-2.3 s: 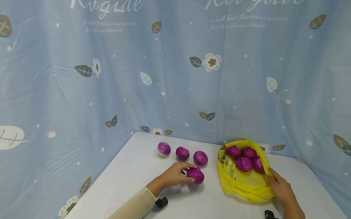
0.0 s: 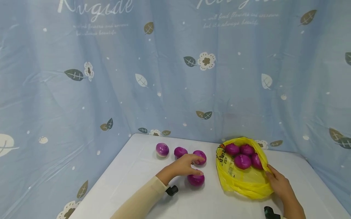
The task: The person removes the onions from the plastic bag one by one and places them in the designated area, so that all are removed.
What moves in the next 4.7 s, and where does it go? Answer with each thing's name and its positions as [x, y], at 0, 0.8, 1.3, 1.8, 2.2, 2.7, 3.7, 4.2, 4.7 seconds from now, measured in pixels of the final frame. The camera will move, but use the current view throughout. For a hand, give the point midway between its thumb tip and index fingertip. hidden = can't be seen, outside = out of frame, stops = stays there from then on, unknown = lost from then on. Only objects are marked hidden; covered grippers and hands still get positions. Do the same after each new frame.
purple onion: [242, 161] [242, 161] [242, 161] [243, 162] [243, 162] [245, 164] [245, 163] [242, 174] [242, 162]
left hand: [203, 169] [229, 163] [241, 162] [242, 162] [245, 163] [247, 165] [248, 164] [241, 166] [247, 166]

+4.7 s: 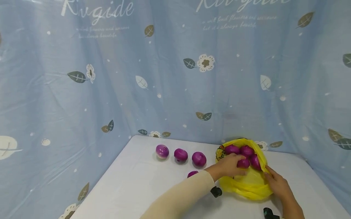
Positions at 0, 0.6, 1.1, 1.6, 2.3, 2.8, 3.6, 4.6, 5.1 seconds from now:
purple onion: [242, 163] [242, 164] [242, 164] [239, 166] [230, 163] [222, 162] [202, 161] [179, 170] [175, 174]
left hand: [247, 168] [245, 166] [245, 167] [243, 167] [232, 164] [224, 163] [203, 162] [179, 169] [175, 174]

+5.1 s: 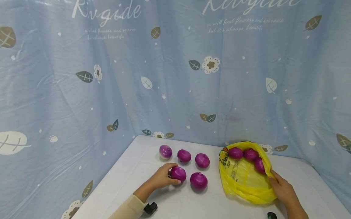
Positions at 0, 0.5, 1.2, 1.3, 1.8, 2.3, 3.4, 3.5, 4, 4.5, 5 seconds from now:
left hand: [178, 175] [179, 175] [180, 174] [180, 174] [180, 175] [182, 167] [219, 156] [220, 155] [230, 157] [235, 155] [237, 154]

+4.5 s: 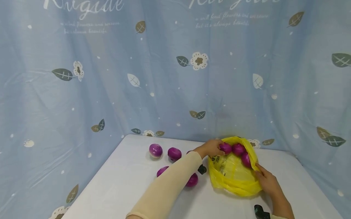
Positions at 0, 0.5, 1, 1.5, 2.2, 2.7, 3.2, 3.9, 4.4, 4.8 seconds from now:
purple onion: [225, 148] [225, 148] [226, 150] [226, 154] [228, 158] [222, 158] [212, 158] [199, 158] [190, 158] [176, 157]
left hand: [225, 151] [226, 150] [228, 152] [229, 155] [230, 159] [224, 158] [213, 158] [199, 157] [188, 158] [176, 157]

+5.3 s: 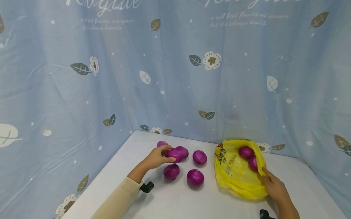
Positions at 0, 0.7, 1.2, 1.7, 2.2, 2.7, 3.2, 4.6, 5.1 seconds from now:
purple onion: [174, 156] [160, 159] [151, 165] [151, 166] [152, 164] stops
left hand: [173, 156] [158, 158] [150, 165] [149, 167] [151, 165] [151, 160] [162, 150] [202, 143] [214, 143]

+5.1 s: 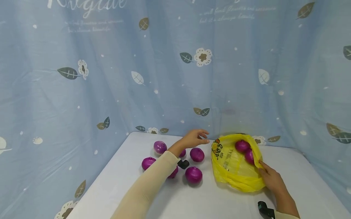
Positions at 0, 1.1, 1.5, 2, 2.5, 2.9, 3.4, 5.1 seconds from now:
purple onion: [250, 156] [250, 156] [250, 156] [251, 157] [250, 157] [250, 158] [248, 157] [219, 177]
left hand: [210, 139] [242, 156] [249, 160] [254, 159] [254, 160] [253, 161] [252, 160] [221, 179]

